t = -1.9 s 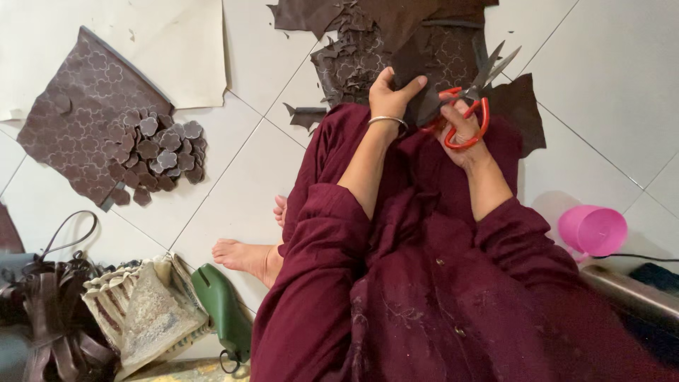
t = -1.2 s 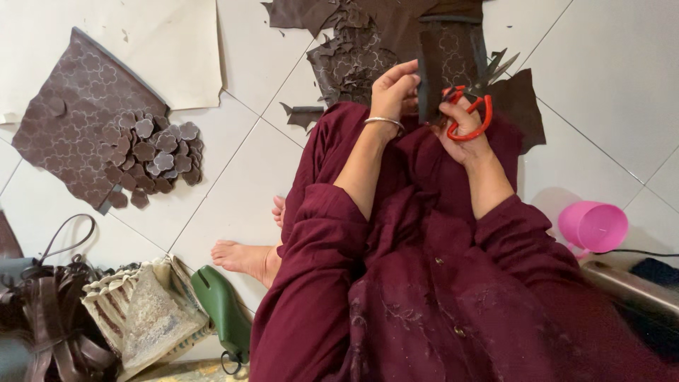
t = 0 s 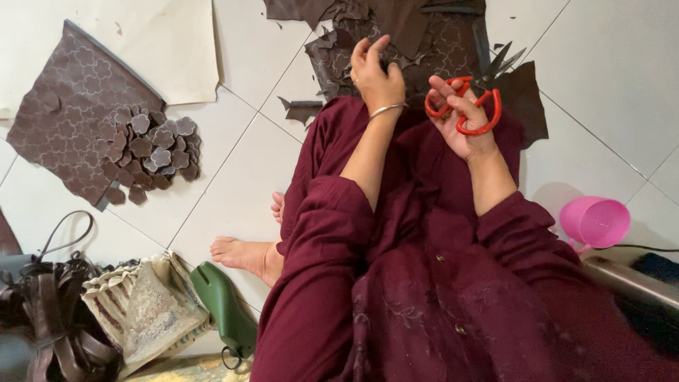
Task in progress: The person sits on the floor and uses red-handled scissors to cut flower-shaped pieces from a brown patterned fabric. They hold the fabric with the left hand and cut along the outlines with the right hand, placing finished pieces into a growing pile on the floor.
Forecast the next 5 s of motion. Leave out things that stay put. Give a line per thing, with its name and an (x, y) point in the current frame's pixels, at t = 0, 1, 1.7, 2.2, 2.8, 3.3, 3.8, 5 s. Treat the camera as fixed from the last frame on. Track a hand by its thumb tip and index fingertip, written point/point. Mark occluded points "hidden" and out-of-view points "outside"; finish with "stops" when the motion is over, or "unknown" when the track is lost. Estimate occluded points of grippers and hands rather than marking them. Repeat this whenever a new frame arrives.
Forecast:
red-handled scissors: (480, 88) (471, 98) (443, 118) (413, 137) stops
small brown flower-shaped fabric piece: hidden (394, 65) (401, 103) (394, 103) (397, 104) (394, 103) (391, 101) (390, 109)
left hand: (391, 62)/(384, 33) (405, 51)/(405, 50) (405, 97)/(401, 97) (399, 97)/(394, 93) (401, 101)/(396, 98) (397, 99)/(391, 97) (397, 98)/(390, 94) (397, 103)/(390, 100)
right hand: (451, 100)/(456, 87) (439, 100)/(445, 92) (427, 132)/(418, 120) (409, 157)/(395, 136) (418, 160)/(395, 144) (419, 158)/(395, 146) (423, 158)/(395, 150) (425, 158)/(401, 158)

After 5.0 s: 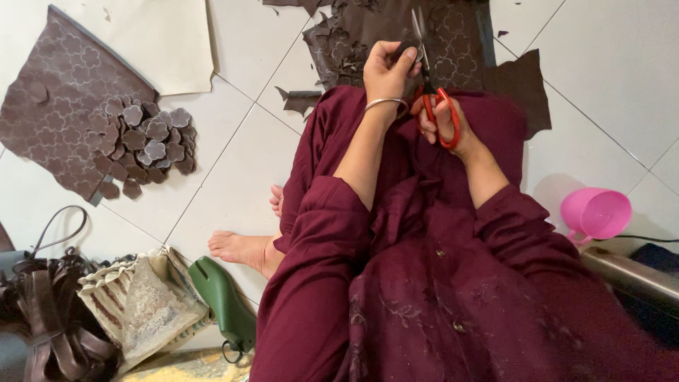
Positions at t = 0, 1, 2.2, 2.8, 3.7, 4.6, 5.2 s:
red-handled scissors: (430, 85) (423, 84) (424, 91) (423, 90) (420, 89) stops
left hand: (416, 43)/(407, 41) (412, 48)/(408, 42) (411, 55)/(407, 48) (411, 56)/(406, 49) (406, 45)/(404, 45) (407, 57)/(400, 36) (405, 54)/(402, 42)
right hand: (450, 105)/(416, 115) (445, 110)/(402, 106) (446, 111)/(407, 116) (446, 109)/(409, 120) (444, 105)/(398, 110) (437, 111)/(398, 106) (432, 111)/(395, 109)

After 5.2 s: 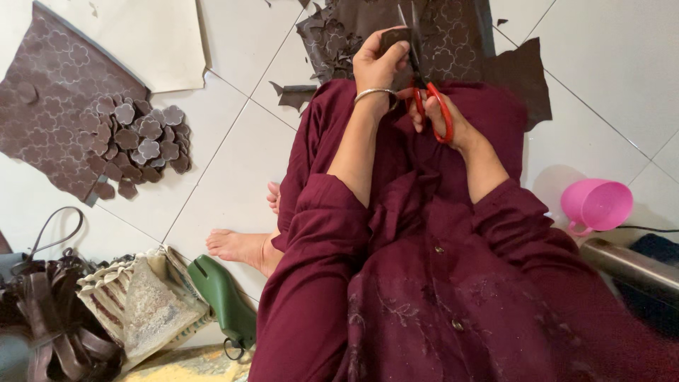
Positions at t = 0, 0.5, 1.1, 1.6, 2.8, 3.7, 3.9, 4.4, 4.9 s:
small brown flower-shaped fabric piece: (396, 40) (399, 41) (398, 41) (387, 39) (399, 38) (395, 34) (396, 32) (402, 39) (410, 40)
left hand: (406, 40)/(404, 28) (410, 41)/(404, 27) (409, 40)/(404, 27) (399, 35)/(391, 30) (408, 43)/(405, 35) (403, 39)/(399, 30) (402, 36)/(397, 32) (408, 42)/(401, 35) (416, 43)/(408, 43)
right hand: (436, 99)/(397, 98) (438, 99)/(400, 103) (444, 98)/(408, 108) (432, 97)/(409, 109) (442, 97)/(403, 105) (441, 98)/(407, 109) (443, 99)/(411, 112) (443, 99)/(407, 109) (449, 99)/(413, 108)

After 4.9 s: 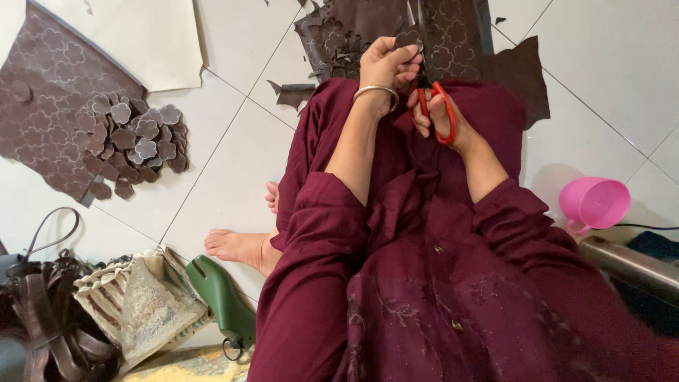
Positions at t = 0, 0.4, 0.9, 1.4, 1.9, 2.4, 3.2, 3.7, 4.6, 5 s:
red-handled scissors: (424, 79) (424, 78) (421, 78) (421, 78) (422, 78) (422, 80) (420, 80) (421, 81) (437, 72) (436, 71)
small brown flower-shaped fabric piece: (407, 41) (406, 40) (398, 36) (394, 35) (395, 36) (393, 34) (396, 38) (401, 42) stops
left hand: (413, 44)/(405, 44) (413, 42)/(406, 40) (403, 38)/(398, 34) (402, 30)/(396, 32) (405, 35)/(399, 40) (399, 33)/(394, 36) (406, 37)/(399, 38) (411, 41)/(401, 43) (398, 43)/(407, 23) (392, 46)/(405, 21)
right hand: (445, 100)/(411, 108) (444, 98)/(413, 107) (440, 98)/(415, 111) (438, 97)/(416, 113) (442, 96)/(411, 111) (440, 97)/(416, 115) (440, 99)/(414, 113) (442, 100)/(412, 113) (455, 83)/(410, 94) (456, 83)/(409, 95)

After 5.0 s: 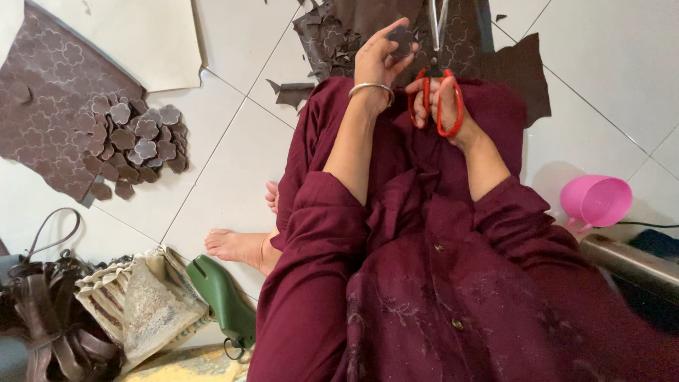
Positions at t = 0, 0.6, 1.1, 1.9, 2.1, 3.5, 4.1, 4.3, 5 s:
red-handled scissors: (436, 67) (464, 65) (479, 51) (486, 45) (483, 42) (483, 44) (480, 37) stops
small brown flower-shaped fabric piece: (400, 40) (379, 27) (165, 83) hidden hidden hidden hidden hidden hidden
left hand: (391, 42)/(405, 17) (379, 24)/(370, 15) (165, 83)/(161, 91) (398, 31)/outside (378, 33)/outside (408, 33)/(409, 21) (399, 29)/outside (405, 17)/(394, 6) outside
right hand: (456, 78)/(409, 92) (497, 56)/(428, 74) (504, 44)/(451, 58) (494, 37)/(459, 50) (491, 36)/(456, 48) (485, 41)/(455, 51) (481, 39)/(451, 48) stops

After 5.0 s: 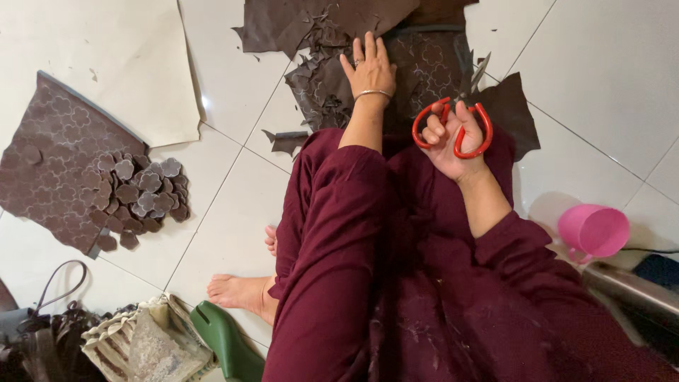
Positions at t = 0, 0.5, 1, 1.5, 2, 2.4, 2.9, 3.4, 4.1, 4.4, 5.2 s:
red-handled scissors: (462, 102) (461, 107) (493, 99) (527, 54) (465, 44) (462, 63) (526, 57) (464, 161) (448, 168) (451, 166) (454, 167)
brown fabric piece with flower outlines: (426, 70) (424, 64) (420, 69) (453, 69) (445, 93) (449, 101) (434, 59) (421, 58) (420, 57) (424, 56) (428, 58)
left hand: (396, 61)/(379, 28) (401, 74)/(372, 48) (415, 122)/(414, 103) (422, 103)/(426, 95) (415, 112)/(439, 117) (412, 127)/(439, 119) (423, 100)/(425, 86) (407, 93)/(407, 74) (408, 95)/(409, 73) (415, 99)/(413, 76) (420, 103)/(414, 82)
right hand: (463, 102)/(439, 110) (469, 100)/(435, 110) (445, 113)/(453, 96) (494, 77)/(510, 59) (494, 59)/(496, 46) (498, 69)/(495, 55) (488, 75)/(511, 60) (460, 182)/(451, 184) (441, 190)/(438, 190) (447, 188)/(441, 188) (452, 183)/(451, 195)

